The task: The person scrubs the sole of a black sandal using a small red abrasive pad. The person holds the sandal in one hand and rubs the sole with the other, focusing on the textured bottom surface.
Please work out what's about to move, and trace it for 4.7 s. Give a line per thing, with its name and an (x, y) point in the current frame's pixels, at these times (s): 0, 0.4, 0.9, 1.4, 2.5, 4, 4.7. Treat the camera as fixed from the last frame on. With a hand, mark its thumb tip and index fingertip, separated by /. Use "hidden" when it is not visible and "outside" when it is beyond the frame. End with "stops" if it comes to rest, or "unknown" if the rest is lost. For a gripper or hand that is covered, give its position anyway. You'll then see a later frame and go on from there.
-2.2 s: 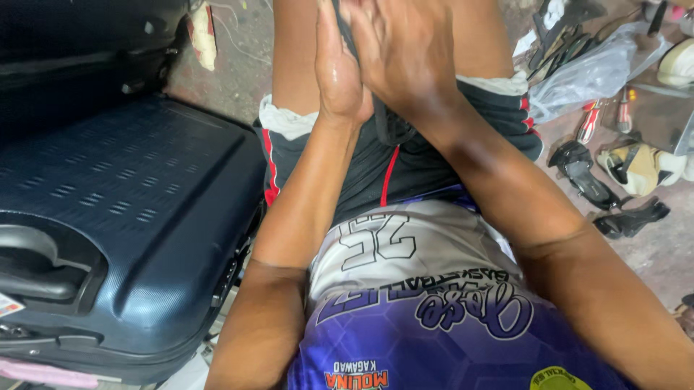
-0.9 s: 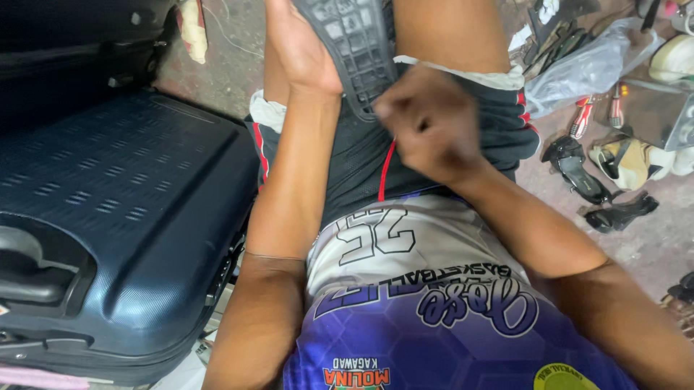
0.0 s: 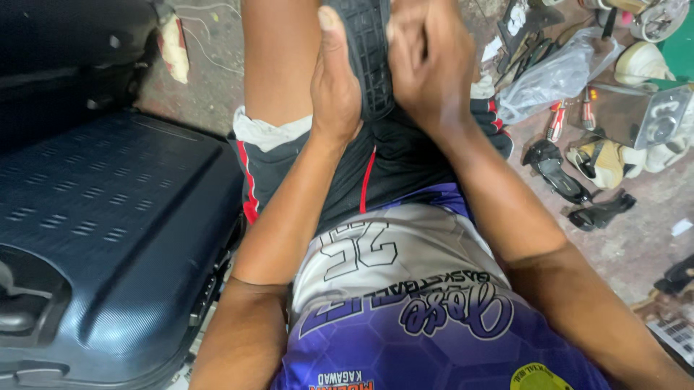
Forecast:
black rubber sandal sole: (363, 30) (375, 27) (360, 21) (371, 23) (370, 56) (311, 22) (320, 10)
small red abrasive pad: hidden hidden hidden hidden hidden (383, 105) (462, 75)
left hand: (316, 19)/outside (336, 20)/(376, 9) (313, 19)/outside (336, 35)/(373, 10) (325, 10)/outside outside (347, 34)/(341, 5)
right hand: (392, 31)/(403, 31) (408, 2)/(414, 9) outside (400, 9)/(413, 12) (399, 29)/(410, 34) (397, 92)/(387, 92) (443, 58)/(445, 46)

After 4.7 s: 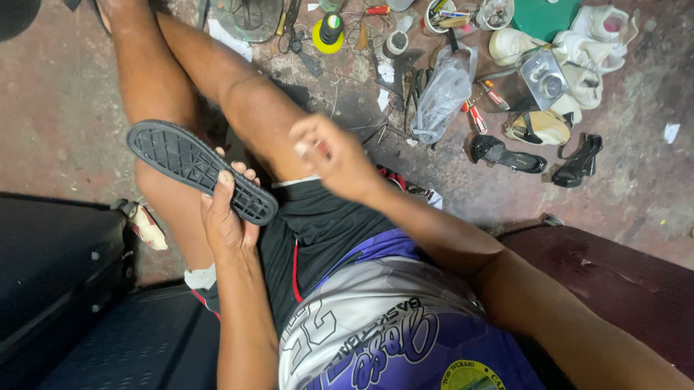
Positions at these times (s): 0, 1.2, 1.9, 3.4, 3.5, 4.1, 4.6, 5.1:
black rubber sandal sole: (201, 171) (243, 146) (248, 150) (228, 174) (234, 170) (249, 159) (249, 167) (246, 177)
small red abrasive pad: (321, 149) hidden hidden (227, 191) (244, 188) (248, 211) hidden hidden
left hand: (226, 175)/(217, 155) (225, 174)/(240, 147) (220, 174)/(263, 151) (185, 169)/(216, 159) (195, 167)/(225, 159) (217, 159)/(242, 152) (209, 162)/(243, 153) (213, 161)/(243, 158)
right hand: (298, 149)/(295, 140) (258, 155)/(265, 153) (255, 121)/(260, 118) (231, 199)/(229, 195) (237, 196)/(233, 193) (236, 215)/(245, 210) (242, 212)/(242, 210) (238, 204)/(237, 202)

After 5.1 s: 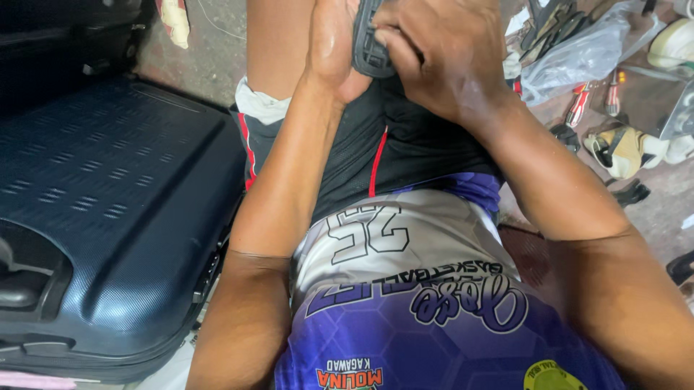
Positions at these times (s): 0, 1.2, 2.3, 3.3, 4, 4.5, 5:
black rubber sandal sole: (376, 24) (374, 23) (375, 19) (379, 31) (403, 23) (395, 20) (405, 12)
small red abrasive pad: hidden hidden hidden hidden hidden (445, 9) (463, 35)
left hand: outside outside/(401, 3) outside outside outside/(420, 7) outside/(408, 1) outside/(407, 5)
right hand: (387, 48)/(387, 44) (385, 55)/(386, 55) (382, 62)/(386, 59) (396, 52)/(391, 49) unknown

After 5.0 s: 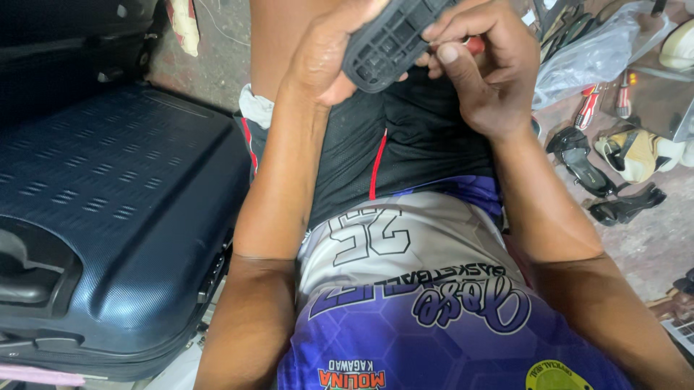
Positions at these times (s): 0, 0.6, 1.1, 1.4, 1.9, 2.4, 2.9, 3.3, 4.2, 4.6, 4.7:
black rubber sandal sole: (406, 22) (434, 14) (452, 27) (436, 43) (431, 41) (435, 27) (433, 39) (432, 39) (410, 76) (424, 104) (424, 106)
small red abrasive pad: (462, 46) (410, 60) (362, 35) hidden hidden hidden hidden (343, 58) (420, 22) (438, 47) (438, 46)
left hand: outside/(407, 14) outside outside/(362, 10) (295, 2)/(375, 14) (290, 0)/(372, 5) (271, 1)/(363, 8) (280, 3)/(365, 9) (289, 4)/(367, 1) (390, 1)/(400, 11) (419, 62)/(414, 51) (420, 62)/(412, 47)
right hand: (446, 38)/(450, 35) (411, 64)/(417, 60) (384, 51)/(382, 42) (371, 48)/(366, 40) (360, 53)/(360, 50) (376, 74)/(373, 74) (364, 75)/(367, 71) (350, 56)/(357, 56) (443, 39)/(441, 8) (444, 44)/(465, 12) (439, 43)/(462, 14)

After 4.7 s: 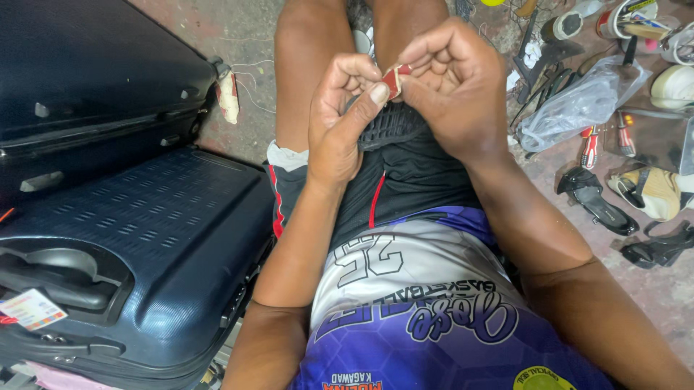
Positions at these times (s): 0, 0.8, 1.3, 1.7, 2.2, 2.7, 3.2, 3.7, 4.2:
black rubber sandal sole: (390, 125) (373, 129) (369, 128) (367, 116) (371, 118) (378, 144) (393, 136) (385, 121) (380, 117)
small red abrasive pad: (395, 80) (389, 82) (397, 93) (395, 102) (389, 78) (370, 117) (373, 105) (354, 101) (347, 97)
left hand: (382, 92)/(375, 82) (371, 98)/(372, 91) (366, 96)/(384, 107) (388, 103)/(384, 87) (359, 77)/(374, 84) (278, 36)/(356, 69) (310, 61)/(366, 75) (317, 58)/(368, 69) (310, 59)/(366, 68)
right hand: (397, 78)/(409, 57) (403, 77)/(407, 69) (408, 76)/(413, 74) (397, 83)/(404, 80) (386, 88)/(397, 71) (368, 119)/(375, 109) (371, 115)/(372, 102) (357, 103)/(362, 100) (354, 106)/(360, 102)

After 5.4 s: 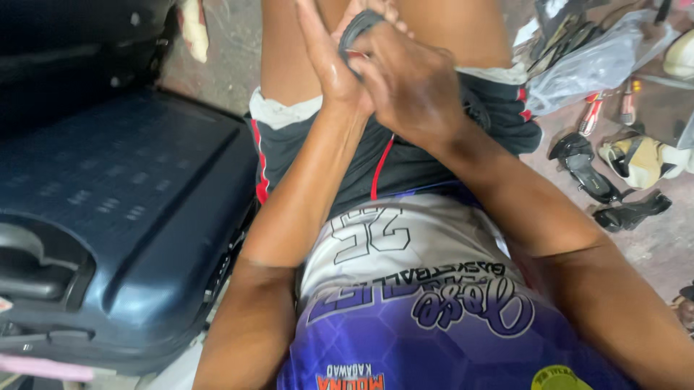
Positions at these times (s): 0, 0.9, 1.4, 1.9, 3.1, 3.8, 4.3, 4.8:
black rubber sandal sole: (407, 78) (416, 71) (407, 67) (404, 71) (393, 84) (420, 112) (414, 101) (411, 107)
small red abrasive pad: (357, 55) (358, 44) (362, 60) (374, 37) hidden hidden hidden (368, 44)
left hand: outside/(377, 8) (294, 1)/(371, 3) (297, 10)/(375, 12) (286, 4)/(356, 19) outside outside/(374, 29) outside/(379, 13) outside
right hand: (363, 60)/(367, 51) (369, 55)/(372, 46) (367, 56)/(364, 54) (381, 44)/(384, 42) (345, 51)/(345, 43) (385, 62)/(382, 43) (379, 49)/(381, 35) (389, 53)/(386, 40)

